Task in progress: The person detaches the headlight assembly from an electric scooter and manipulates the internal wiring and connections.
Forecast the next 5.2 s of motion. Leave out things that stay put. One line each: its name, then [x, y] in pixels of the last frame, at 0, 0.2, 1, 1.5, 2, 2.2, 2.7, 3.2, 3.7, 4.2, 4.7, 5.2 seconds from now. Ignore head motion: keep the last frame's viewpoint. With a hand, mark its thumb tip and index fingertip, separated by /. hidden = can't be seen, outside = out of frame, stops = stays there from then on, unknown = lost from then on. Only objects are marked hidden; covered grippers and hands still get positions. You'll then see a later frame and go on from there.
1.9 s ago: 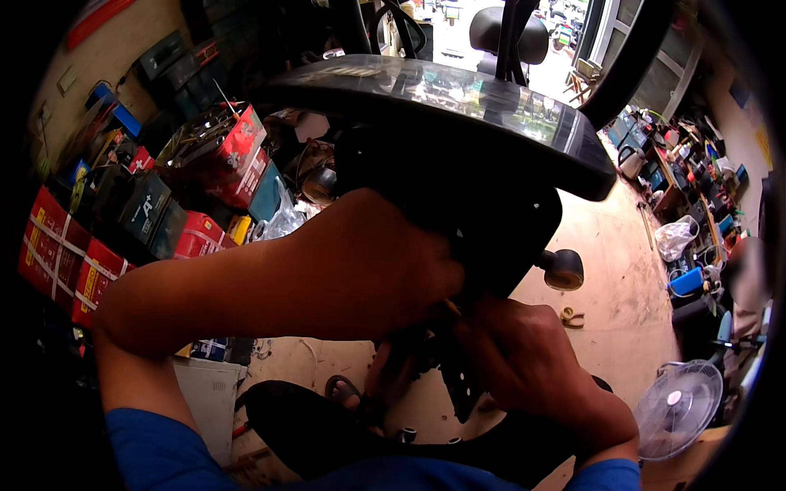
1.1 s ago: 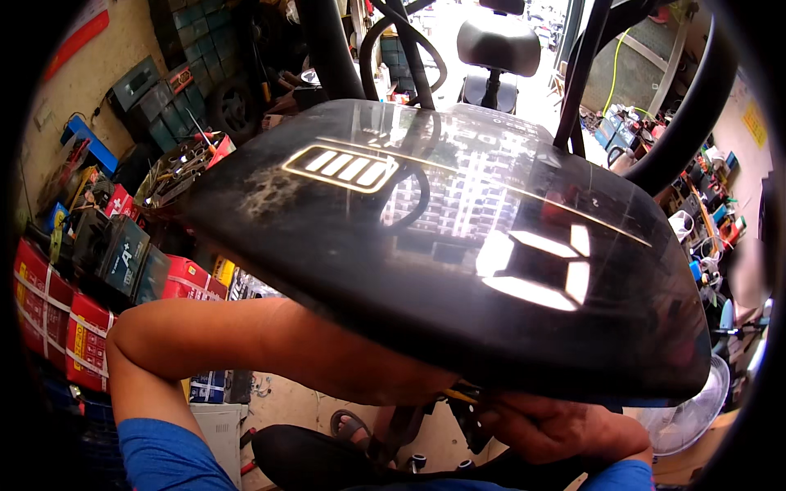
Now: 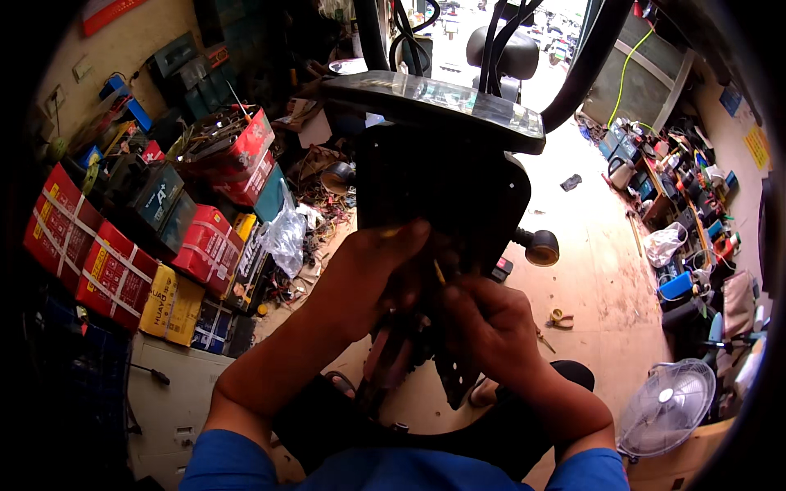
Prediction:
red wire with yellow-taped end: [391, 232] [404, 234] [386, 269] [388, 248] [373, 214] [376, 219] [391, 223] [399, 222] [424, 238] [410, 209] [410, 228] hidden
thin harness wire with yellow-taped end: [438, 273] [439, 273] [449, 287] [454, 296] [490, 267] [479, 263] [487, 257] hidden hidden hidden hidden hidden
left hand: [415, 218]/[434, 249] [412, 217]/[437, 255] [419, 242]/[419, 276] [409, 222]/[402, 270] [367, 218]/[388, 256] [376, 245]/[394, 270] [400, 257]/[408, 281] [400, 260]/[391, 273] [404, 319]/[400, 317] [401, 237]/[417, 248] [401, 225]/[417, 245] [411, 274]/[418, 285]
right hand: [451, 293]/[445, 304] [450, 293]/[451, 311] [449, 309]/[450, 307] [452, 306]/[463, 309] [498, 283]/[488, 291] [489, 281]/[480, 265] [488, 274]/[503, 265] [411, 237]/[398, 250] [415, 209]/[399, 213] [408, 223]/[398, 218] [411, 226]/[407, 223] [412, 215]/[399, 218]

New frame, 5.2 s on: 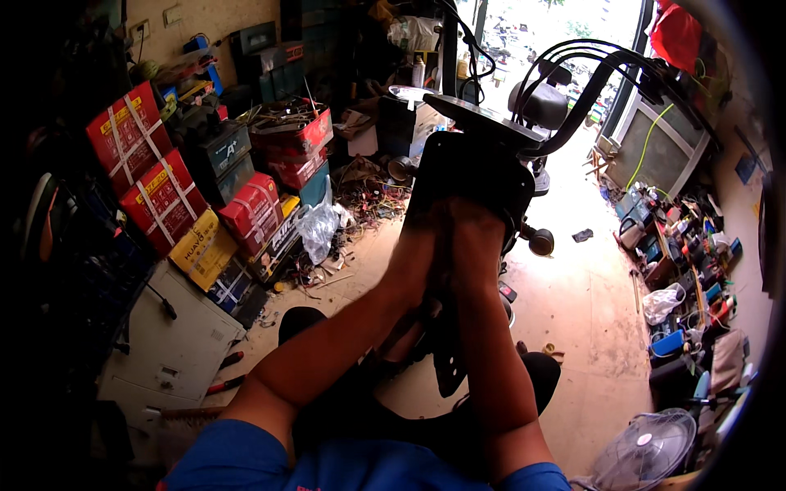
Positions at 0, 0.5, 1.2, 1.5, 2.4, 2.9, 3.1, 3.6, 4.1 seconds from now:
left hand: [445, 247]/[447, 259] [412, 238]/[401, 206] [432, 208]/[427, 205] [437, 212]/[427, 215] [433, 208]/[443, 228] [429, 219]/[440, 241] [430, 224]/[437, 242] [431, 232]/[426, 247] [416, 271]/[409, 255]

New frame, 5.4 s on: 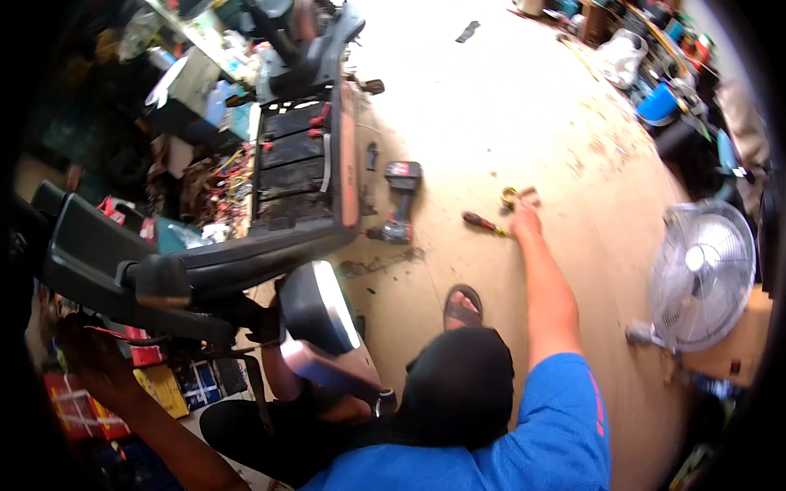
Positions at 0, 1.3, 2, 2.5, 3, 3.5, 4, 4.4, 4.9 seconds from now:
small pliers: [526, 199] [466, 407] [64, 372] [60, 325] [55, 323] [57, 334] [66, 330] [63, 330] [58, 345]
red wire with yellow-taped end: [108, 333] [74, 292] [95, 287] [88, 284] [81, 280] [71, 277] [69, 280] [71, 277] [56, 299]
left hand: [73, 331]/[69, 309] [88, 301]/[97, 287] [109, 293]/[112, 276] [102, 305]/[100, 286] [98, 296]/[100, 272] [95, 295]/[94, 279] [92, 306]/[100, 294] [88, 296]/[107, 299] [71, 324]/[78, 305]
right hand: [521, 222]/[521, 206] [470, 343]/[464, 273] [79, 359]/[41, 331] [73, 329]/[32, 282] [71, 314]/[43, 269] [74, 311]/[48, 279] [83, 310]/[65, 282] [78, 312]/[72, 293] [72, 323]/[66, 321]

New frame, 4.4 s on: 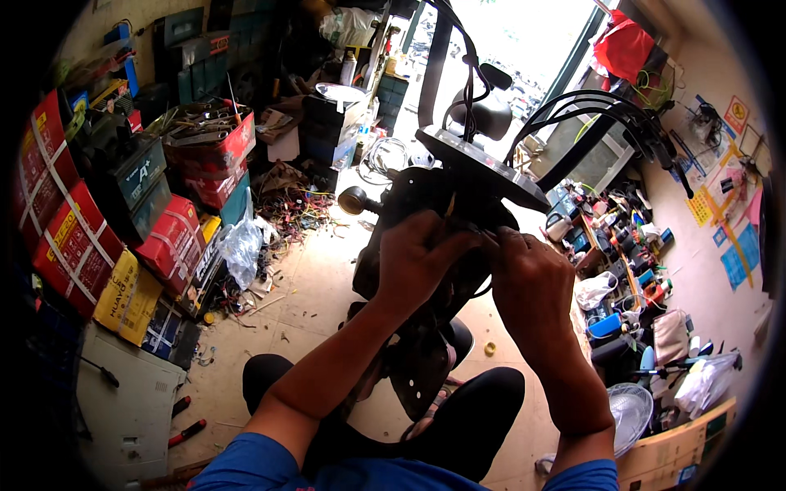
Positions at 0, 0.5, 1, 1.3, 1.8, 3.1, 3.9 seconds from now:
small pliers: [483, 234] [484, 235] [487, 239] [526, 281] [557, 319] hidden hidden
red wire with yellow-taped end: [450, 205] [451, 201] [446, 204] [433, 206] [407, 224] [431, 229] [438, 236]
left hand: [471, 238]/[447, 244] [477, 237]/[462, 230] [465, 237]/[444, 245] [448, 226]/[439, 233] [416, 232]/[420, 229] [418, 248]/[418, 220] [457, 318]/[456, 301]
right hand: [496, 245]/[505, 238] [496, 245]/[509, 244] [489, 247]/[498, 243] [502, 258]/[508, 246] [554, 315]/[544, 321] [533, 307]/[531, 296] [482, 309]/[482, 300]

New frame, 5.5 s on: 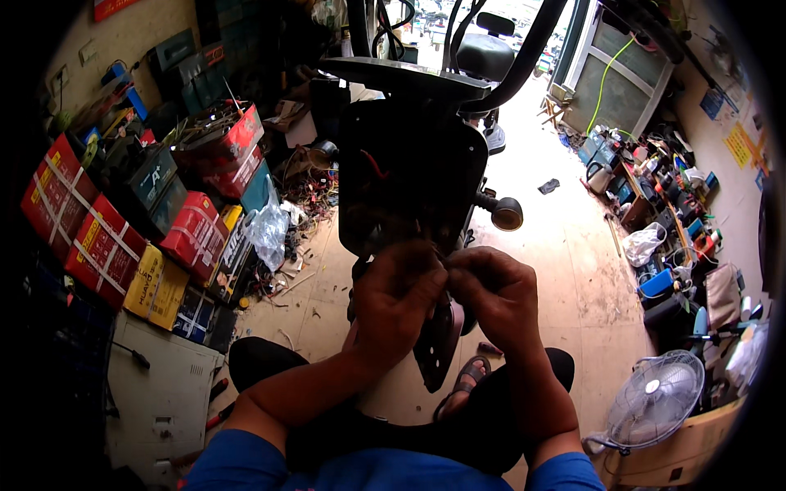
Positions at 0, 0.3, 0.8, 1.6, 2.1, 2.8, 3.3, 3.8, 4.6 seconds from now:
red wire with yellow-taped end: [373, 163] [373, 163] [373, 163] [373, 163] [373, 163] [373, 163] [373, 163] [388, 172] [410, 187]
thin harness wire with yellow-taped end: [442, 261] [430, 268] [428, 272] [421, 274] [430, 272] [412, 268] [416, 269] [430, 259] [431, 283]
left hand: [435, 273]/[432, 253] [417, 270]/[421, 268] [362, 236]/[374, 241] [420, 279]/[417, 266] [427, 304]/[433, 297] [415, 294]/[409, 273] [404, 274]/[404, 259] [412, 258]/[412, 242] [420, 276]/[425, 262]
right hand: [455, 276]/[452, 270] [441, 286]/[441, 276] [452, 275]/[446, 270] [444, 284]/[443, 275] [431, 280]/[431, 271] [426, 271]/[427, 263] [436, 223]/[445, 192] [456, 181]/[450, 172] [445, 205]/[449, 194]

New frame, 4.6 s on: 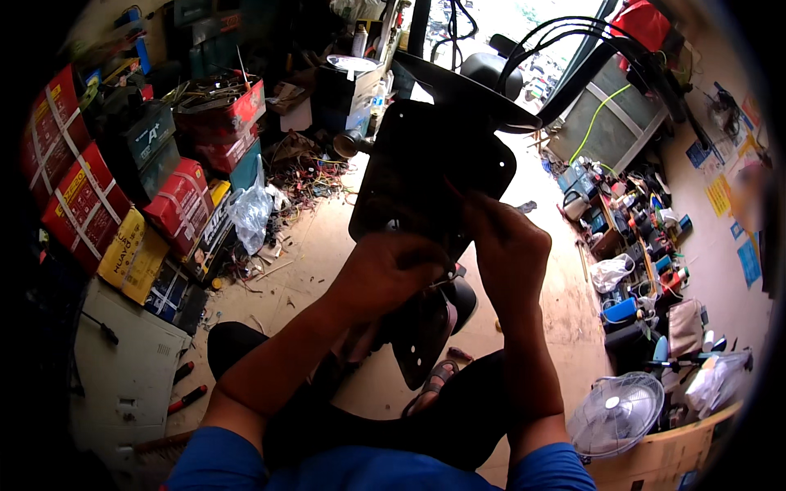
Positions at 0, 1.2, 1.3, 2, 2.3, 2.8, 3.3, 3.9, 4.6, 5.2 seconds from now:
left hand: [436, 273]/[440, 259] [436, 235]/[438, 223] stops
right hand: [474, 209]/[476, 200] [466, 233]/[467, 227] [463, 233]/[465, 229] [470, 244]/[462, 231] [464, 237]/[461, 227] [464, 233]/[466, 225] [474, 235]/[460, 237] [468, 231]/[451, 239] [453, 235]/[451, 241] [459, 236]/[463, 230]

